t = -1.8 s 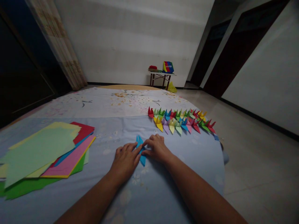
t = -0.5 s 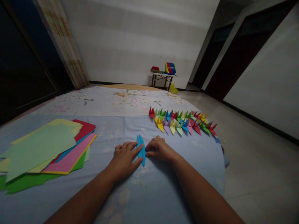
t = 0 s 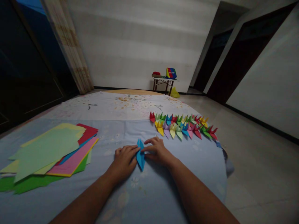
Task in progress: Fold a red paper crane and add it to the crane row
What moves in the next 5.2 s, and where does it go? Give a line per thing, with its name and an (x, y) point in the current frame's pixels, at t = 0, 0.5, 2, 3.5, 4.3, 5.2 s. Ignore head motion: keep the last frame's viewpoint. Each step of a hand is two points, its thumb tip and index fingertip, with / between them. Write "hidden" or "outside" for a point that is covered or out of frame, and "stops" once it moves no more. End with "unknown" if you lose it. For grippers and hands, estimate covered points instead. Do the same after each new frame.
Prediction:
left hand: (135, 159)/(141, 149) (137, 158)/(142, 155) (139, 155)/(137, 156) (138, 152)/(136, 154) (139, 159)/(143, 157) (138, 159)/(142, 157)
right hand: (145, 156)/(141, 151) (142, 154)/(142, 153) (144, 153)/(147, 155) (142, 151)/(146, 153) (142, 152)/(147, 151) (144, 150)/(143, 148)

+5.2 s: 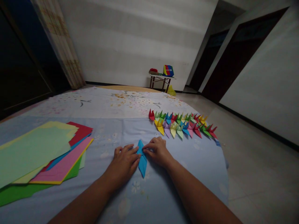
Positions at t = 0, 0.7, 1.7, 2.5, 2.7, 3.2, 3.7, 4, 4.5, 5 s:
blue folded origami paper: (142, 159) (142, 160) (139, 143) (141, 157) (139, 161) (140, 163) (140, 159) (141, 154) (140, 152) (140, 151)
left hand: (138, 160)/(142, 158) (138, 160)/(142, 158) (141, 152)/(142, 150) (139, 148)/(136, 157) (137, 151)/(136, 147) (138, 159)/(141, 158) (136, 165)/(141, 161) (138, 160)/(140, 160) (138, 160)/(139, 159) (139, 157)/(137, 160)
right hand: (144, 150)/(143, 148) (143, 148)/(140, 143) (143, 150)/(141, 141) (144, 155)/(138, 151) (142, 159)/(138, 156) (144, 164)/(139, 160) (143, 162)/(142, 160) (144, 161)/(143, 159) (143, 159)/(145, 158) (142, 157)/(145, 157)

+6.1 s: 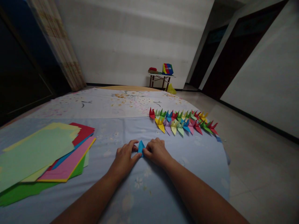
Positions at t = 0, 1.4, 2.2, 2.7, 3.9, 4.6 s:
blue folded origami paper: (141, 149) (142, 150) (142, 150) (142, 150) (141, 150) (139, 142)
left hand: (140, 153)/(139, 143) (138, 155)/(142, 149) (138, 154)/(142, 149) (138, 154)/(141, 147) (136, 146)/(137, 147) (139, 147)/(138, 142)
right hand: (144, 150)/(147, 153) (144, 143)/(146, 144) (145, 136)/(149, 138) (142, 148)/(149, 148) (144, 149)/(147, 149) (142, 147)/(144, 142)

